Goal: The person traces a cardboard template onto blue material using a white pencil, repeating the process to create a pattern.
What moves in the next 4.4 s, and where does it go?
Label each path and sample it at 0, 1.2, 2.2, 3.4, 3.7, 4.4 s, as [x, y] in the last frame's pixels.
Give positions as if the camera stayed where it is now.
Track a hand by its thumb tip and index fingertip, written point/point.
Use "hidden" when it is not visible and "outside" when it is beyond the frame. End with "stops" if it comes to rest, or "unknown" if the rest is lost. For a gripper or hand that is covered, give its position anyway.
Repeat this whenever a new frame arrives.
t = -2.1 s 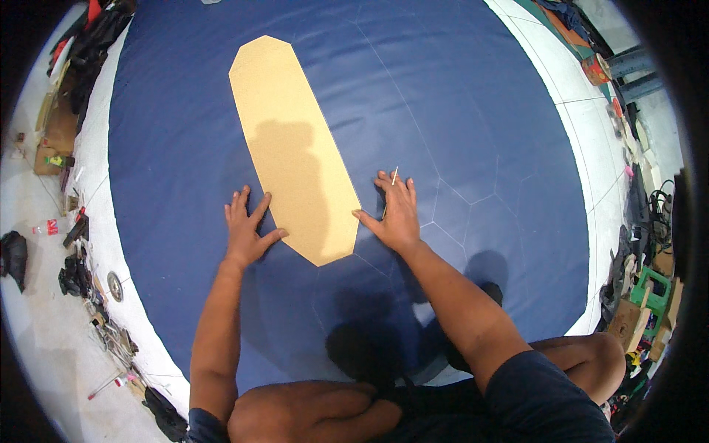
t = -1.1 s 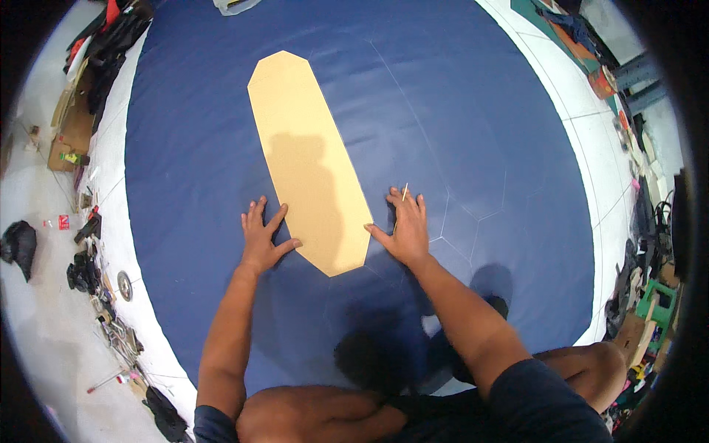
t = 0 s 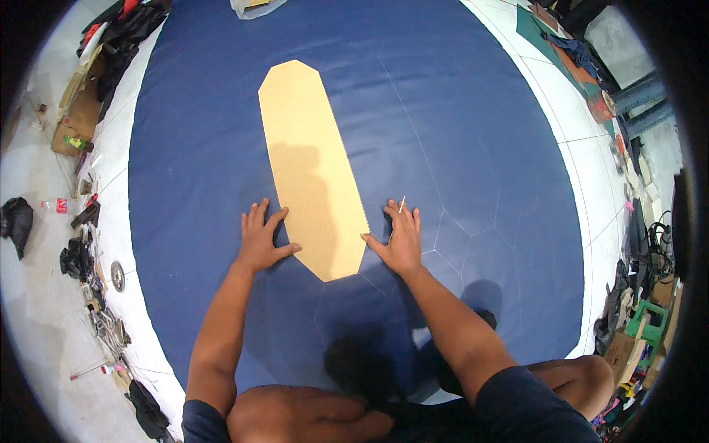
white pencil: [399, 213] [402, 216] [330, 273] [363, 251] [369, 263] [376, 226]
left hand: [297, 250]/[284, 211] [302, 248]/[298, 203] [305, 245]/[307, 201] [305, 246]/[321, 194] [336, 248]/[318, 195] [335, 249]/[316, 196]
right hand: [366, 236]/[388, 207] [372, 231]/[393, 200] [331, 277]/[332, 272] [361, 253]/[361, 250] [373, 266]/[373, 261] [376, 231]/[378, 228]

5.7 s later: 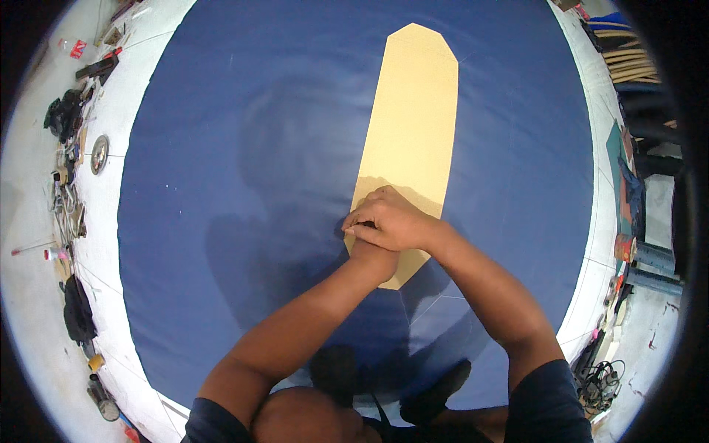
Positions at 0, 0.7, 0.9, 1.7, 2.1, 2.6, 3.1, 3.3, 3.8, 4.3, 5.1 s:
white pencil: [350, 226] [375, 118] [381, 105] [384, 82] [393, 39] [399, 30] [417, 21] [426, 21] [428, 23] [454, 36] [465, 56]
left hand: [394, 236]/[396, 213] [386, 245]/[401, 204] [392, 247]/[401, 205] [425, 188]/[418, 156] [425, 189]/[415, 160] stops
right hand: [356, 232]/[350, 230] [378, 118]/[380, 118] [382, 102]/[384, 104] [384, 84]/[387, 84] [392, 36]/[395, 39] [395, 30]/[397, 32] [413, 19]/[415, 23] [419, 19]/[421, 23] [424, 20]/[425, 23] [450, 33]/[451, 38] [461, 56]/[462, 56]

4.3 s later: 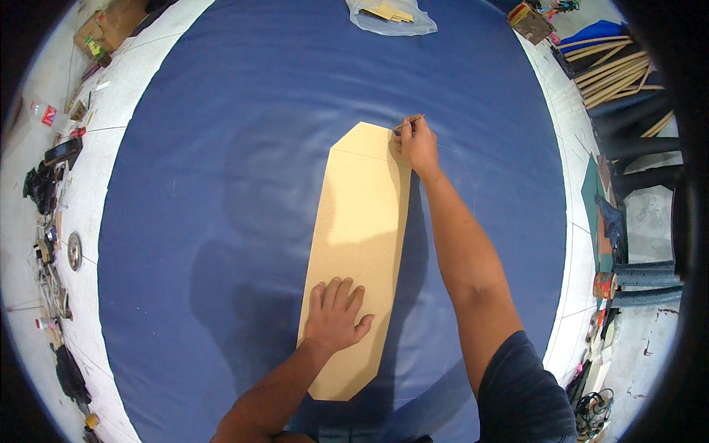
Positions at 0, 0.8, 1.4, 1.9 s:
tan cardboard template: [356, 257] [356, 257] [350, 259] [333, 253]
white pencil: [409, 122] [419, 151] [448, 165] [490, 441]
left hand: [370, 316]/[359, 290] [367, 315]/[357, 288] [367, 311]/[357, 282] [349, 304]/[341, 273]
right hand: [404, 120]/[406, 123] [414, 152]/[416, 150] [444, 165]/[441, 166] outside

